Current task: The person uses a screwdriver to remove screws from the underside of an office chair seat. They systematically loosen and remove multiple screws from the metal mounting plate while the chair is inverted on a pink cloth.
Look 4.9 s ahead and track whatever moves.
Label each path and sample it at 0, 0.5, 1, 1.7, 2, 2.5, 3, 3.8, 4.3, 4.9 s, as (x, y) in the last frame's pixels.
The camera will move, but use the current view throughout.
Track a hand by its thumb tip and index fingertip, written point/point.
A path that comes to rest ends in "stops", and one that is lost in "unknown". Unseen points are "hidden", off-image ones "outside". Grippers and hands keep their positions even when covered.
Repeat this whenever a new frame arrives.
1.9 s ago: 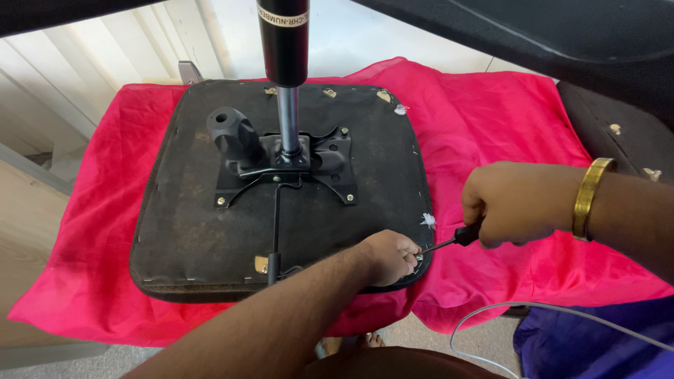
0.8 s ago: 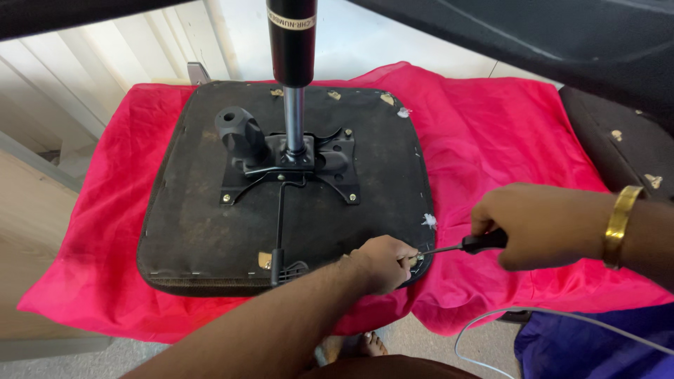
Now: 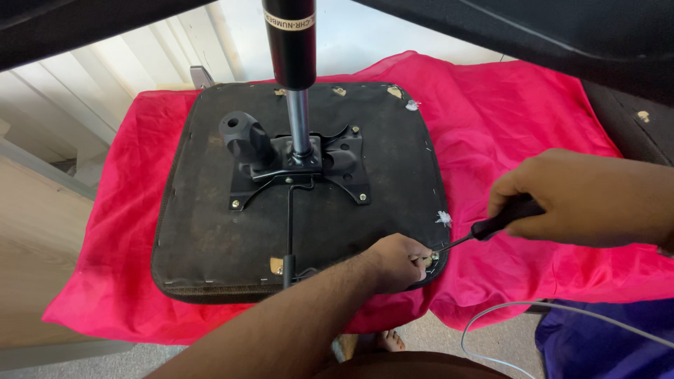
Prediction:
black-handled screwdriver: (487, 228) (516, 204) (486, 211) (521, 211) (522, 240) (509, 245) (506, 242) (476, 224) (462, 212) (471, 213)
left hand: (421, 271)/(430, 260) (431, 271)/(426, 259) (432, 271)/(430, 258) (431, 258)/(426, 261) (432, 258)/(428, 261) (431, 257)/(427, 259) (430, 259)/(427, 261) (426, 258)/(423, 260) (462, 243)/(457, 224) (461, 248)/(460, 232)
right hand: (508, 235)/(502, 221) (549, 202)/(542, 192) (477, 255)/(487, 249) (545, 231)/(548, 207) (554, 253)/(552, 227) (532, 260)/(533, 237) (529, 254)/(536, 236) (479, 225)/(507, 207) (486, 206)/(473, 174) (484, 205)/(483, 185)

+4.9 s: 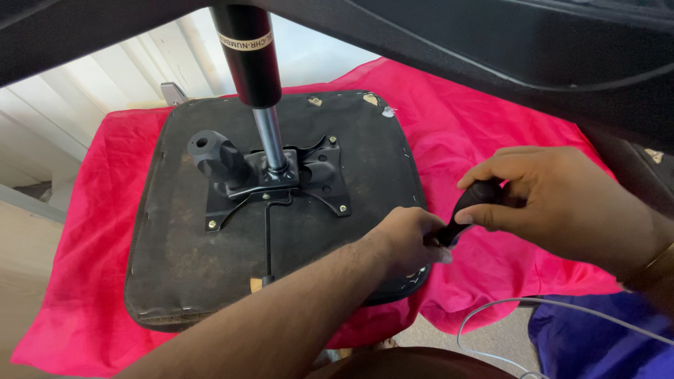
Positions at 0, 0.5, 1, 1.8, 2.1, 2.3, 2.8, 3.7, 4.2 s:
left hand: (448, 261)/(446, 244) (443, 260)/(446, 242) (441, 259)/(446, 247) (433, 259)/(442, 249) (436, 260)/(443, 248) (449, 269)/(450, 232) (455, 258)/(452, 230) (454, 236)/(474, 189) (473, 240)/(478, 212)
right hand: (466, 221)/(465, 199) (478, 224)/(468, 195) (489, 230)/(485, 205) (489, 227)/(472, 202) (476, 235)/(480, 208) (467, 233)/(472, 206) (485, 225)/(469, 193) (468, 219)/(488, 203) (495, 216)/(480, 184)

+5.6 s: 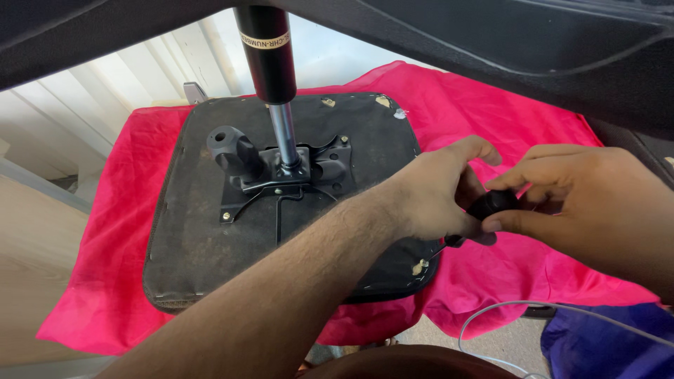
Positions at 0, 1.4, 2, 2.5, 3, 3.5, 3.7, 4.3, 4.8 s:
black-handled screwdriver: (472, 221) (472, 215) (467, 210) (463, 214) (471, 217) (469, 220) (468, 219) (495, 214) (483, 236)
left hand: (486, 241)/(491, 164) (478, 246)/(486, 174) (471, 242)/(473, 179) (467, 247)/(478, 177) (474, 251)/(483, 168) (472, 256)/(490, 184) (474, 254)/(481, 183) (432, 265)/(424, 265) (420, 265)/(427, 263)
right hand: (492, 227)/(492, 194) (488, 221)/(495, 200) (483, 219)/(480, 190) (491, 224)/(502, 208) (481, 225)/(495, 205) (486, 227)/(492, 207) (482, 229)/(496, 213) (529, 212)/(536, 186) (498, 234)/(511, 214)

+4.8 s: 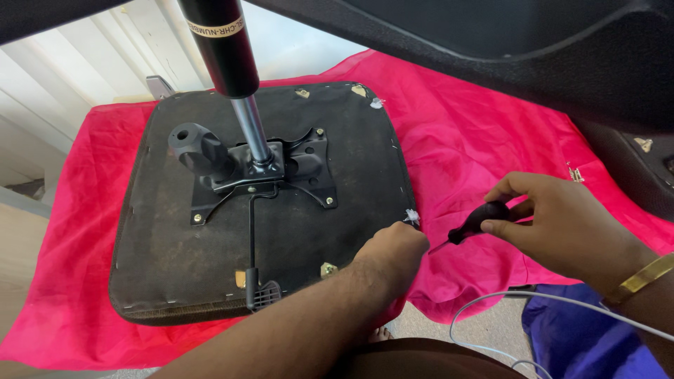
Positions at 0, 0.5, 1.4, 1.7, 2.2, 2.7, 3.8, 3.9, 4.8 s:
left hand: (404, 262)/(411, 259) (396, 279)/(409, 267) (408, 277)/(414, 273) (398, 282)/(410, 271) (390, 297)/(409, 280) (411, 277)/(413, 274) (415, 272)/(419, 268) (406, 270)/(412, 265) (406, 270)/(414, 262)
right hand: (480, 227)/(492, 206) (471, 227)/(486, 209) (473, 230)/(484, 209) (475, 231)/(484, 213) (478, 234)/(485, 216) (477, 231)/(487, 213) (491, 232)/(488, 212) (493, 233)/(489, 212) (498, 234)/(491, 215)

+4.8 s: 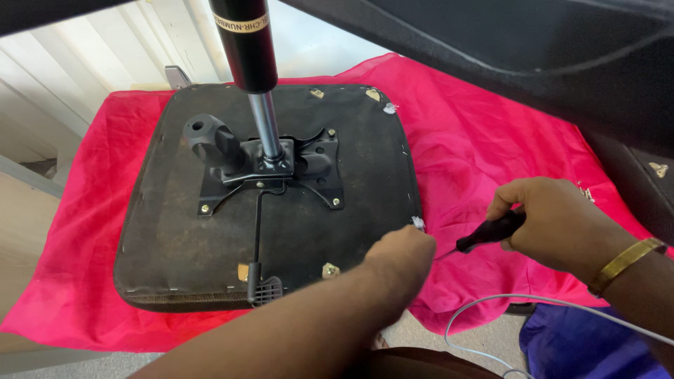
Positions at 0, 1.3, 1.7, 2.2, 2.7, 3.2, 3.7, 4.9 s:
black-handled screwdriver: (474, 239) (472, 239) (477, 252) (497, 278) (487, 273) (483, 262) (478, 259) (449, 250)
left hand: (407, 273)/(415, 266) (413, 295)/(421, 279) (399, 297)/(401, 286) (389, 311)/(412, 267) (390, 307)/(411, 272) (396, 303)/(412, 268) (395, 306)/(410, 272) (397, 299)/(413, 275)
right hand: (502, 243)/(496, 224) (503, 242)/(495, 224) (505, 254)/(492, 237) (510, 299)/(497, 272) (514, 291)/(493, 267) (517, 283)/(479, 261) (513, 271)/(473, 258) (474, 264)/(476, 258)

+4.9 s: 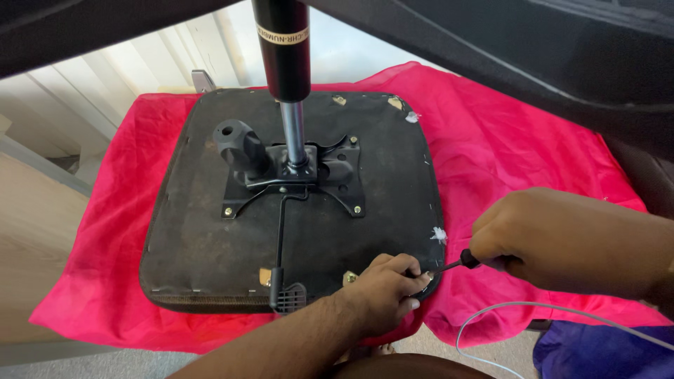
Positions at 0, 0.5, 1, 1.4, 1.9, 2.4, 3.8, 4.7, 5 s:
black-handled screwdriver: (471, 258) (469, 255) (470, 256) (468, 262) (476, 257) (483, 257) (484, 275) (484, 254) (480, 263)
left hand: (414, 305)/(430, 281) (414, 307)/(426, 289) (415, 303)/(427, 287) (415, 304)/(428, 288) (416, 308)/(428, 287) (420, 312)/(428, 288) (425, 314)/(430, 288) stops
right hand: (496, 272)/(498, 266) (494, 261)/(501, 252) (495, 257)/(476, 255) (504, 261)/(494, 253) (500, 274)/(488, 256) (503, 268)/(487, 249) (494, 293)/(492, 272) (504, 277)/(496, 249) (499, 264)/(495, 256)

